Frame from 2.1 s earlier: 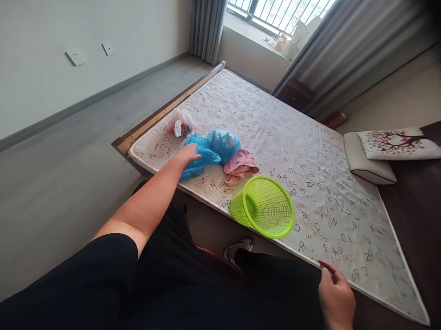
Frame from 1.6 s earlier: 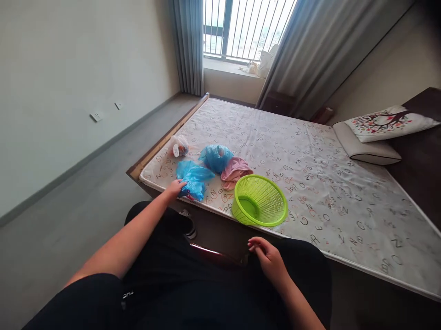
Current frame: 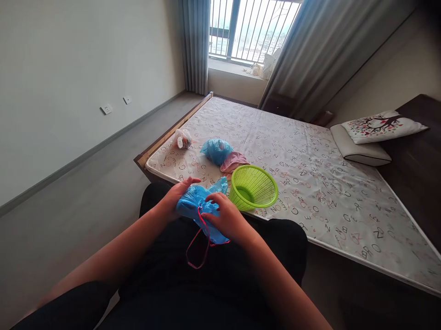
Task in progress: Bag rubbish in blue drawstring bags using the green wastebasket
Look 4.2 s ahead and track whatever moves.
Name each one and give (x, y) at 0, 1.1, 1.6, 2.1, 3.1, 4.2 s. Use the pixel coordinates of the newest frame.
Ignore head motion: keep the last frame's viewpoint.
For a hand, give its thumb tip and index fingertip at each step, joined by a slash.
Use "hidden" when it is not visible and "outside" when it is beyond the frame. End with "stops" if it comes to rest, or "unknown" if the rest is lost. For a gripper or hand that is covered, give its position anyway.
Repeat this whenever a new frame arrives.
blue drawstring bin liner: (203, 208) (219, 215) (213, 200) (212, 197) (216, 196) (218, 209)
left hand: (195, 175)/(201, 182) (196, 191)/(203, 187) (174, 178)/(178, 175) (177, 175)/(178, 174) (187, 182)/(186, 180) (206, 206)/(208, 201)
right hand: (203, 212)/(204, 205) (225, 192)/(226, 192) (256, 196)/(252, 192) (256, 196)/(255, 195) (236, 187)/(235, 181) (221, 192)/(223, 190)

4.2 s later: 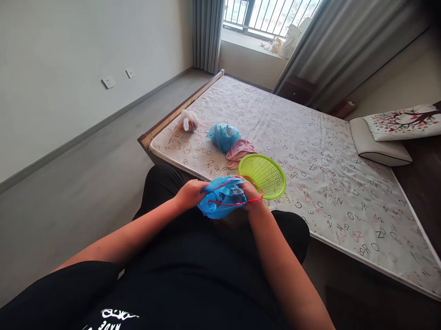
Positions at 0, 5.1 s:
blue drawstring bin liner: (223, 196) (261, 166)
left hand: (211, 193)/(212, 187) (283, 183)/(275, 187)

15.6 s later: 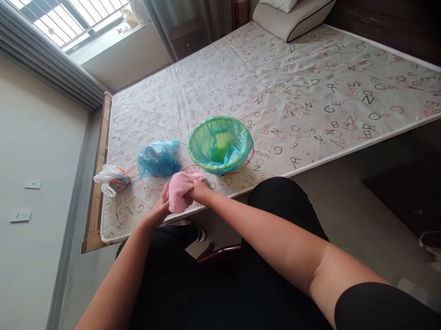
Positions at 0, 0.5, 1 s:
pink cloth: (181, 191) (170, 191) (169, 188)
left hand: (177, 197)/(177, 188) (165, 188)/(161, 183) (117, 182)/(113, 189)
right hand: (180, 190)/(178, 183) (186, 206)/(183, 192) (190, 208)/(190, 206)

